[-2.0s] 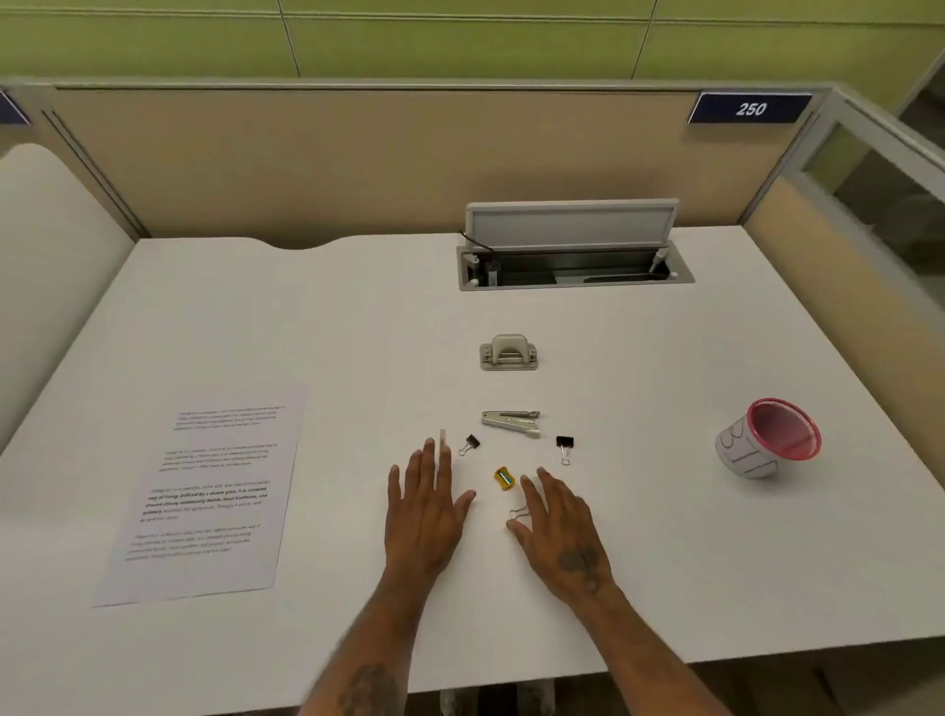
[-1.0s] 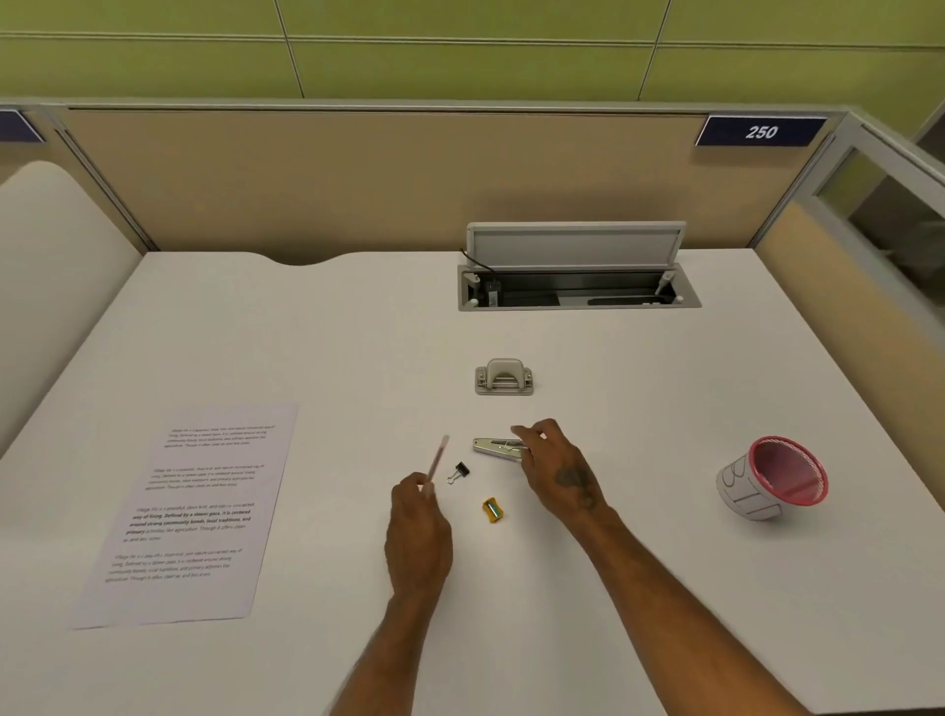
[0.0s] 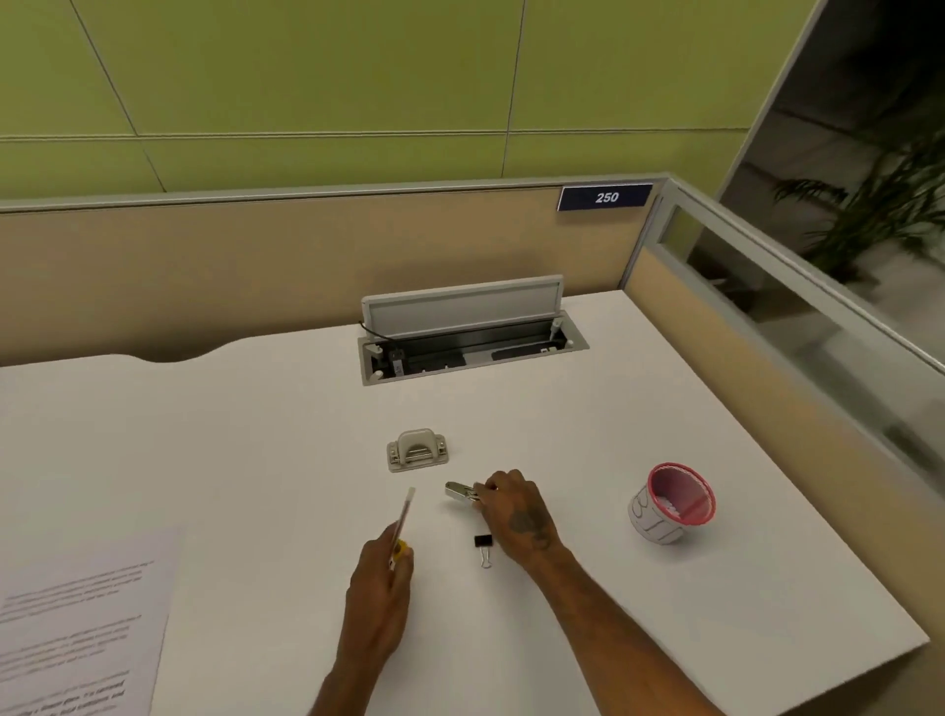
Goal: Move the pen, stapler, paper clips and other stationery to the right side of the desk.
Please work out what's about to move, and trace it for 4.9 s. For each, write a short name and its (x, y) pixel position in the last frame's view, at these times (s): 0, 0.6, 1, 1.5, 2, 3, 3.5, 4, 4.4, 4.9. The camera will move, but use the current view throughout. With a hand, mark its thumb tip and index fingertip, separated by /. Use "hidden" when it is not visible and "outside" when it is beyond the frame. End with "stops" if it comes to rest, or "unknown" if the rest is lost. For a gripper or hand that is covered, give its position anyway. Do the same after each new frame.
orange-capped pen: (402, 521) (564, 413) (599, 425) stops
small silver stapler: (465, 493) (632, 413) (632, 427) stops
yellow pencil sharpener: (402, 549) (503, 495) (555, 466) (608, 438) stops
small black binder clip: (380, 564) (380, 564) (380, 564) (380, 564) (380, 564) hidden hidden hidden hidden (635, 439)
black binder clip: (483, 545) (483, 545) (483, 545) (483, 545) (483, 545) (482, 542) (560, 475) (633, 411) (654, 451) (648, 456)
left hand: (405, 547)/(406, 524) (566, 424)/(560, 422) (605, 435)/(595, 432) (631, 438)/(599, 420) (598, 445)/(562, 412) (385, 584)/(412, 534) (409, 569)/(425, 562) (581, 447)/(586, 432) (624, 447)/(631, 437) (618, 444)/(621, 416)
right hand: (480, 509)/(483, 502) (646, 416)/(642, 404) (647, 430)/(638, 417) (640, 437)/(640, 415) (662, 409)/(668, 392) (480, 568)/(473, 536) (505, 600)/(503, 600) (636, 419)/(633, 410) (658, 455)/(655, 448) (664, 414)/(664, 413)

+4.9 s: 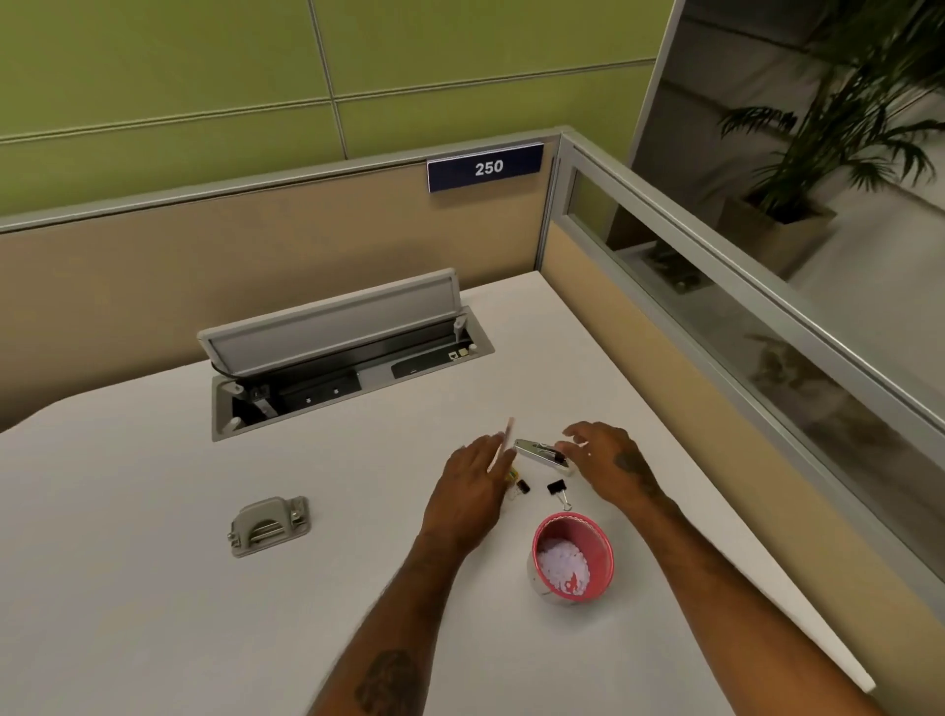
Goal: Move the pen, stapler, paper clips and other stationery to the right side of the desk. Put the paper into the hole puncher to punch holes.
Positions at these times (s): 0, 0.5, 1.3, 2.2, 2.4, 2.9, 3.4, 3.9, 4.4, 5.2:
left hand: (508, 487)/(512, 450) (327, 594)/(301, 518) outside outside outside outside outside outside outside outside
right hand: (563, 442)/(567, 436) (375, 551)/(419, 462) outside/(179, 641) outside outside outside outside outside outside outside

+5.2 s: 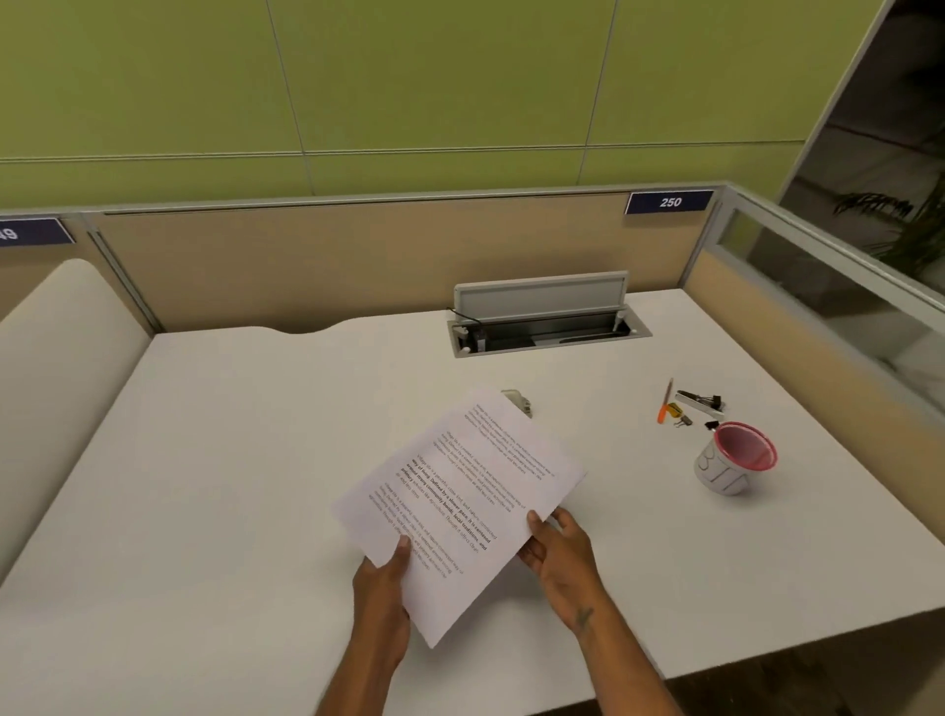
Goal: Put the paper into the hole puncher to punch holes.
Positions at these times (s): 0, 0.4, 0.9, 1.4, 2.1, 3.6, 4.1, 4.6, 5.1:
printed white paper sheets: (458, 505) (517, 519) (518, 500) (519, 477) (517, 469) (515, 459) stops
left hand: (413, 547)/(403, 526) (447, 534)/(446, 522) (451, 486)/(453, 483) (446, 463)/(436, 456) (448, 454)/(436, 447) (488, 452)/(463, 428) (486, 460)/(464, 437) stops
right hand: (528, 518)/(525, 505) (632, 481)/(617, 479) (595, 469)/(586, 476) (589, 453)/(586, 451) (583, 447)/(585, 437) (577, 437)/(583, 425) (579, 437)/(593, 429) (475, 418)/(495, 387) (466, 418)/(492, 404)

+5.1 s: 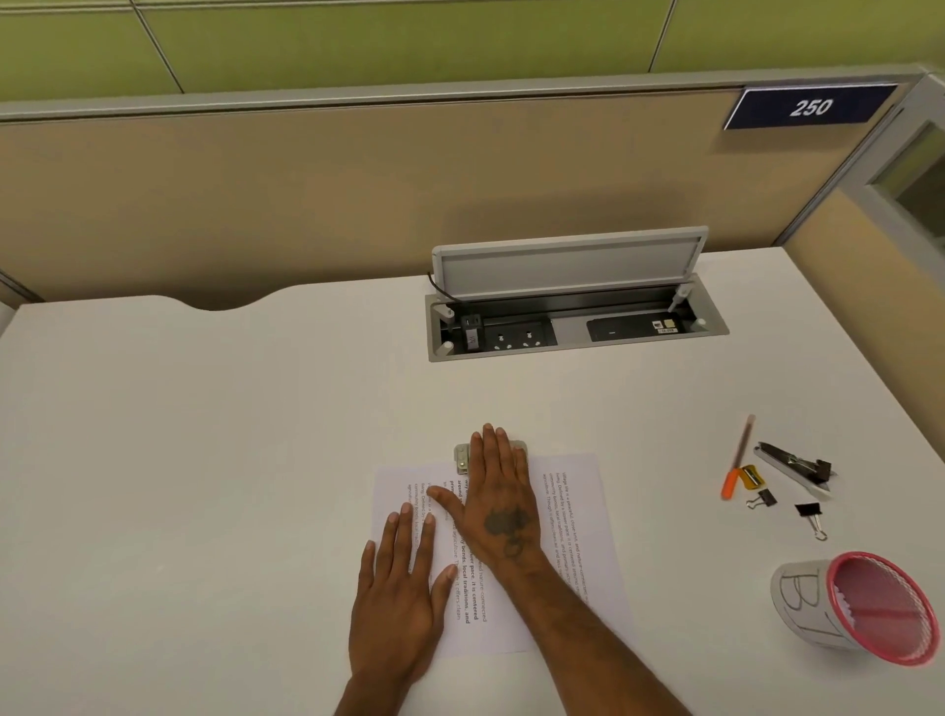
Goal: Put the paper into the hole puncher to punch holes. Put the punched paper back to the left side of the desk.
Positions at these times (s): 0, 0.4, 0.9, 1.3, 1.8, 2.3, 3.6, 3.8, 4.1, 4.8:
printed white paper sheets: (495, 551) (495, 551) (495, 551) (495, 551) (493, 551) (493, 550) (494, 594) (495, 621) (488, 667) outside
left hand: (448, 568)/(423, 517) (448, 570)/(421, 517) (450, 574)/(418, 516) (453, 574)/(414, 517) (449, 601)/(348, 586) (446, 599)/(379, 581) (365, 628)/(375, 622) (361, 666)/(374, 656) outside outside
right hand: (428, 487)/(477, 445) (430, 491)/(478, 434) (499, 494)/(529, 454) (566, 560)/(616, 537) (566, 565)/(610, 555) (566, 568)/(604, 548) (607, 589)/(603, 593) (612, 612)/(604, 610) (659, 672)/(623, 649) outside

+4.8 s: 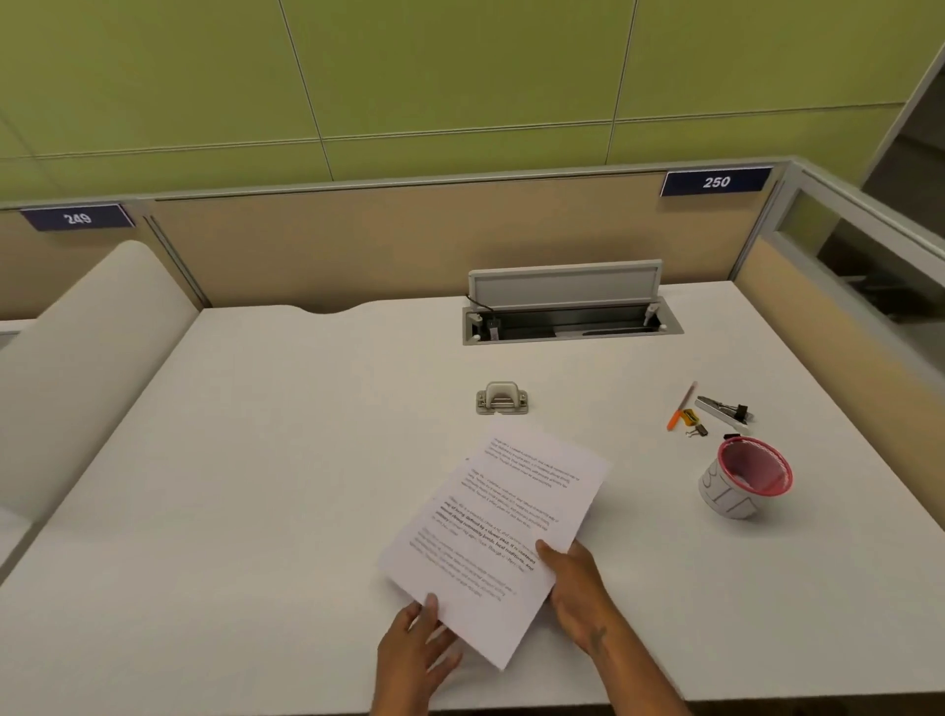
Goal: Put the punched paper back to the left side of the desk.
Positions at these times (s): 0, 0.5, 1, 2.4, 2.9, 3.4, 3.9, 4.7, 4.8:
printed white paper sheets: (495, 528) (487, 516) (488, 492) (507, 514) (510, 501) (512, 504) (510, 479) (446, 487) (414, 494)
left hand: (435, 600)/(439, 602) (433, 475)/(442, 486) (430, 469)/(434, 466) (451, 498)/(448, 477) (454, 495)/(451, 474) (461, 520)/(459, 499) (443, 499)/(452, 483) (378, 481)/(373, 472) (340, 492)/(340, 482)
right hand: (535, 547)/(527, 526) (527, 511)/(518, 499) (544, 479)/(537, 468) (573, 498)/(567, 477) (572, 496)/(568, 472) (560, 512)/(556, 491) (562, 492)/(555, 478) (507, 466)/(497, 470) (474, 474)/(462, 484)

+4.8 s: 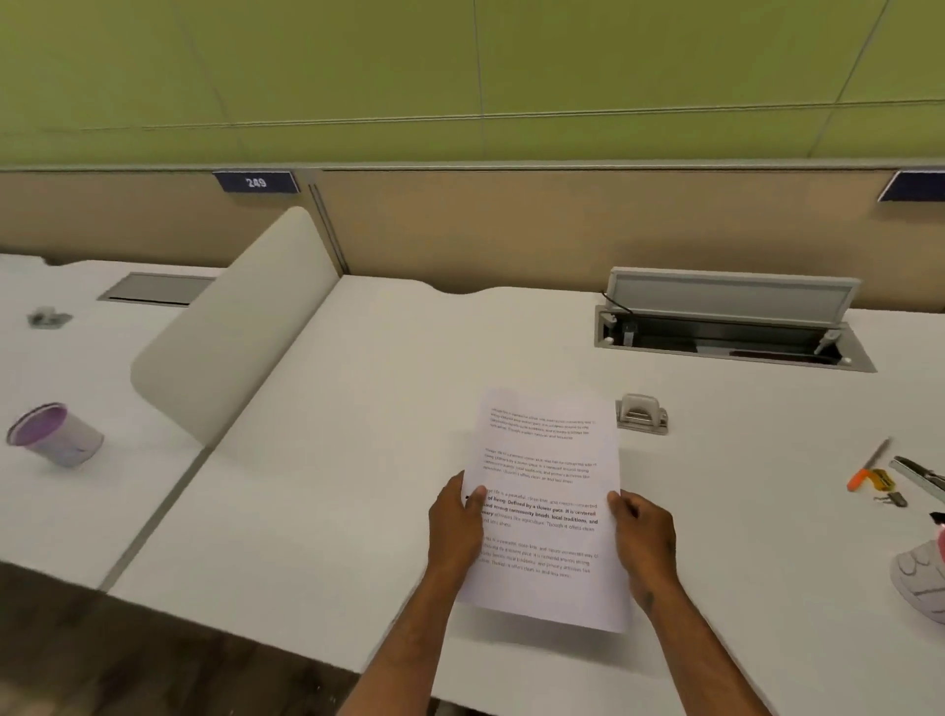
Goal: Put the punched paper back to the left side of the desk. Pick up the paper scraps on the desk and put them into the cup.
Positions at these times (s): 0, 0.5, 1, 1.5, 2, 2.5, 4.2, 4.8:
printed white paper sheets: (546, 502) (388, 488) (368, 481) (362, 478) stops
left hand: (480, 487)/(477, 474) (329, 474)/(326, 465) (311, 467)/(307, 460) (309, 464)/(293, 456) (393, 510)/(397, 492) (509, 556)/(504, 515) (531, 556)/(522, 515) (532, 555)/(524, 516)
right hand: (617, 496)/(602, 504) (440, 479)/(429, 492) (422, 483)/(418, 492) (424, 474)/(411, 486) (451, 574)/(461, 562) (489, 667)/(537, 626) (655, 649)/(740, 641) (646, 596)/(650, 551)

